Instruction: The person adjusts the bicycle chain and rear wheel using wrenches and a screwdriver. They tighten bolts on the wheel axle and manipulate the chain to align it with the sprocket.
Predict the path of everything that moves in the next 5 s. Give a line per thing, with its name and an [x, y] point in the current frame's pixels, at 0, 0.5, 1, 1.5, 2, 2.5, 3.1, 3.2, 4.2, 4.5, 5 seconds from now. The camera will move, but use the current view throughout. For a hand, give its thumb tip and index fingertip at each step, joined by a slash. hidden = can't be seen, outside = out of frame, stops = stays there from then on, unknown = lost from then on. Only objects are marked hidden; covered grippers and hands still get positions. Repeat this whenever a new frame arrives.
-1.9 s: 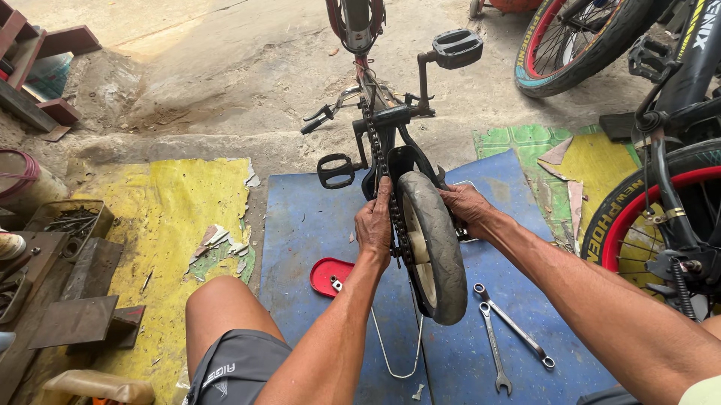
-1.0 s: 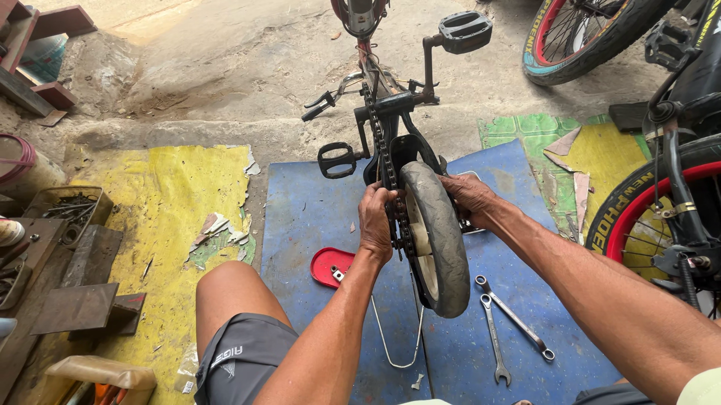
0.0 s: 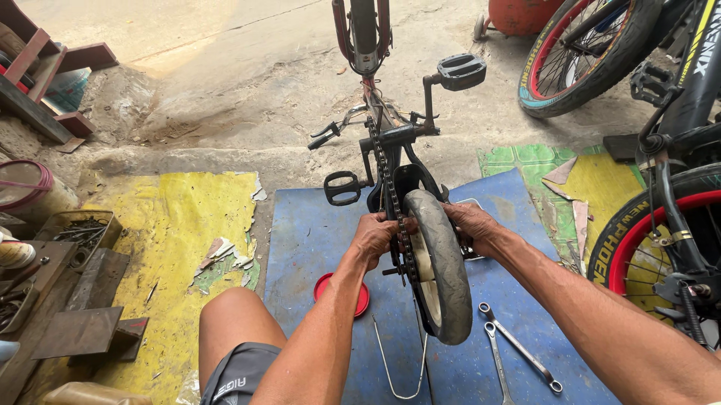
small child's bicycle: [403, 186] [489, 201] [589, 202] [615, 211] [590, 214] [527, 219] [494, 226] [495, 224] [382, 220] [366, 222] [354, 223]
short open-end wrench: [449, 202] [539, 220] [641, 226] [664, 233] [640, 236] [579, 242] [548, 250] [551, 252] [432, 242] [416, 243] [402, 243]
left hand: [417, 219]/[412, 221] [497, 237]/[492, 233] [599, 241]/[596, 244] [603, 232]/[628, 249] [579, 220]/[601, 245] [507, 224]/[527, 240] [475, 249]/[486, 266] [478, 257]/[482, 262] [345, 221]/[382, 250] [329, 220]/[364, 235] [318, 229]/[345, 250]
right hand: [433, 202]/[436, 220] [523, 221]/[522, 240] [627, 225]/[620, 243] [650, 231]/[638, 251] [630, 236]/[617, 254] [569, 242]/[556, 258] [536, 251]/[528, 265] [535, 253]/[533, 265] [414, 247]/[414, 258] [398, 248]/[399, 261] [383, 250]/[384, 263]

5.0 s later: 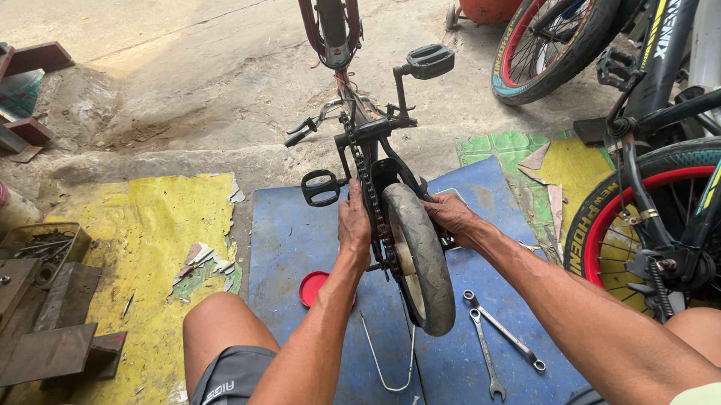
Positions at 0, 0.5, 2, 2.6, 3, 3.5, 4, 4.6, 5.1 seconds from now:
small child's bicycle: [383, 178] [370, 168] [387, 157] [386, 154] [379, 155] [374, 154] [372, 157] [366, 163] [355, 169]
short open-end wrench: [428, 195] [427, 194] [454, 259] [453, 255] [458, 242] [441, 256] [441, 258] [436, 254] [487, 312]
left hand: [353, 183]/[374, 205] [394, 154]/[331, 179] [409, 167]/[363, 168] [410, 163]/[363, 168] [403, 167]/[359, 169] [397, 167]/[348, 166] [395, 167]/[348, 169] [390, 173]/[343, 175] [379, 178]/[331, 176]
right hand: [412, 201]/[411, 214] [422, 180]/[419, 194] [449, 248]/[444, 249] [450, 249]/[448, 264] [450, 238]/[443, 255] [440, 255]/[431, 251] [435, 251]/[438, 275] [435, 254]/[431, 272] [473, 307]/[478, 316]

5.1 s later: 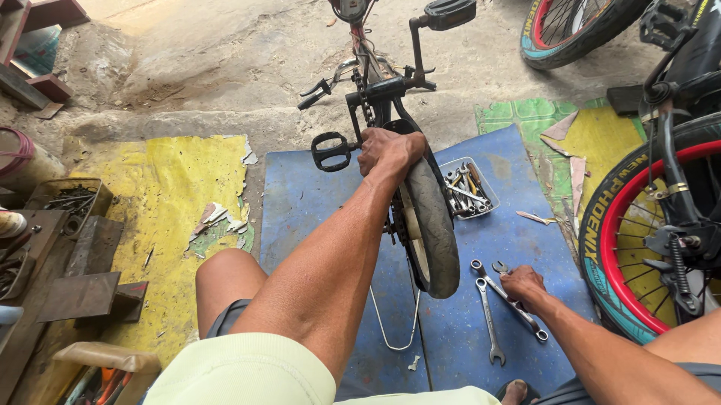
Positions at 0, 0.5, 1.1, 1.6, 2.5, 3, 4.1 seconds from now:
small child's bicycle: [395, 137] [413, 118] [417, 97] [416, 94] [415, 110] [411, 117] [399, 126]
short open-end wrench: [513, 279] [526, 257] [494, 213] [497, 212] [500, 235] [494, 223] [475, 243]
left hand: [420, 146]/[372, 143] [444, 131]/[388, 126] [442, 107]/[392, 106] [443, 103]/[397, 105] [446, 120]/[395, 120] [387, 158]/[377, 169] [392, 208]/[396, 218]
right hand: [500, 274]/[503, 283] [512, 255]/[518, 251] [497, 209]/[487, 220] [483, 185]/[482, 195] [495, 218]/[487, 229] [497, 224]/[484, 230] [470, 221]/[457, 227]

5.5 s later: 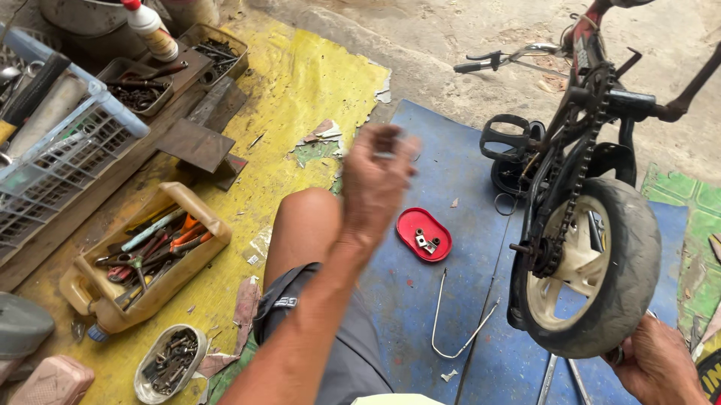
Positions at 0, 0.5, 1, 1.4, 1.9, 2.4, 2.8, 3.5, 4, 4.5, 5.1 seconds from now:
small child's bicycle: [586, 174] [613, 161] [631, 146] [644, 148] [620, 128] [544, 108] [538, 102] [535, 110] [539, 111] [552, 118] [549, 117]
short open-end wrench: [617, 354] hidden hidden hidden hidden [564, 243] [542, 225] [533, 236] [546, 240] [554, 254] [545, 244]
left hand: [412, 144]/[402, 138] [222, 257]/[217, 264] [179, 274]/[162, 273] [189, 232]/[167, 234] [524, 115]/[517, 132] [517, 90]/[522, 119] [555, 90]/[522, 109] [556, 112]/[545, 115] [498, 96]/[513, 127] [517, 96]/[532, 124] [541, 92]/[539, 123]
right hand: [617, 308]/[613, 311] [640, 291]/[635, 283] [665, 279]/[658, 271] [680, 288]/[672, 279] [651, 264]/[640, 271] [573, 236]/[557, 226] [544, 223]/[544, 210] [538, 229]/[535, 214] [550, 232]/[546, 217] [557, 243]/[553, 229] [548, 239]/[547, 224]

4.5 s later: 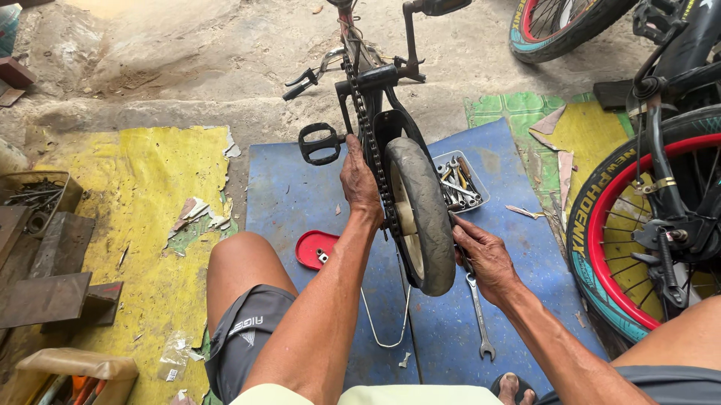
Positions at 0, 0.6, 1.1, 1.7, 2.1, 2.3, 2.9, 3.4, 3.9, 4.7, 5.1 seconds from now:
small child's bicycle: [390, 135] [387, 135] [386, 135] [389, 135] [398, 132] [404, 129] [425, 122] [426, 121] [426, 114] [435, 127] [436, 121]
short open-end wrench: [460, 242] [448, 237] [445, 235] [452, 243] [465, 242] [471, 237] [493, 230] [485, 268] [480, 296] [461, 292] [461, 292]
long combination wrench: [479, 316] [479, 316] [479, 316] [479, 316] [479, 316] [479, 316] [479, 316] [479, 316] [479, 316] [586, 133] [552, 139]
left hand: [348, 136]/[378, 149] [364, 125]/[381, 146] [363, 125]/[383, 151] [366, 127]/[387, 146] [383, 134]/[384, 140] [395, 147]/[390, 115] [413, 114]/[425, 126] [415, 139]/[406, 102] [418, 125]/[405, 86] [394, 84]/[418, 103] [395, 79]/[418, 102]
right hand: [456, 233]/[448, 219] [448, 233]/[442, 217] [446, 228]/[441, 212] [449, 230]/[445, 216] [460, 226]/[454, 213] [467, 223]/[461, 214] [488, 212]/[476, 209] [488, 268]/[486, 279] [475, 291]/[476, 291] [619, 138]/[607, 149] [571, 112]/[573, 125]

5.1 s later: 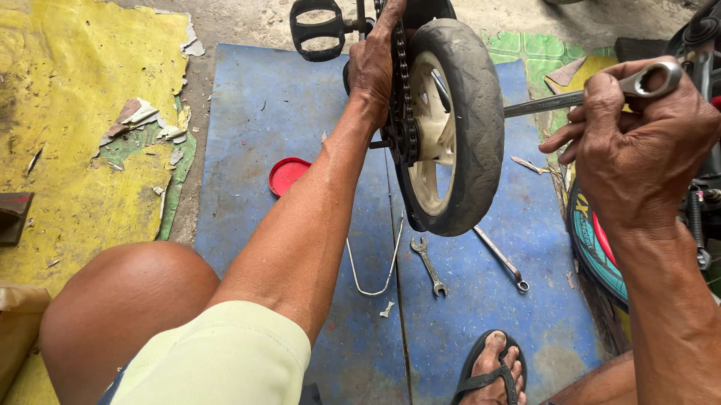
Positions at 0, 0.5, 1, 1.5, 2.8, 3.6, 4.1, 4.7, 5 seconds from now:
small child's bicycle: [428, 70] [435, 68] [439, 68] [449, 61] [457, 66] [444, 70] [439, 65] [435, 60] [429, 60]
long combination wrench: [575, 100] [542, 110] [596, 101] [490, 118] [453, 80] [451, 199] [445, 188] [447, 258] [506, 228]
left hand: [389, 7]/[410, 44] [400, 11]/[413, 58] [406, 4]/[415, 57] outside/[439, 44] [443, 8]/[453, 3] [420, 4]/[434, 57] [417, 1]/[421, 57] outside/[424, 38] outside/[417, 35]
right hand: [599, 71]/[592, 90] [558, 89]/[559, 95] [644, 101]/[631, 104] [517, 93]/[513, 103] [494, 46]/[503, 63] [452, 224]/[463, 215] [444, 216]/[453, 204] [465, 271]/[459, 259] [512, 236]/[520, 228]

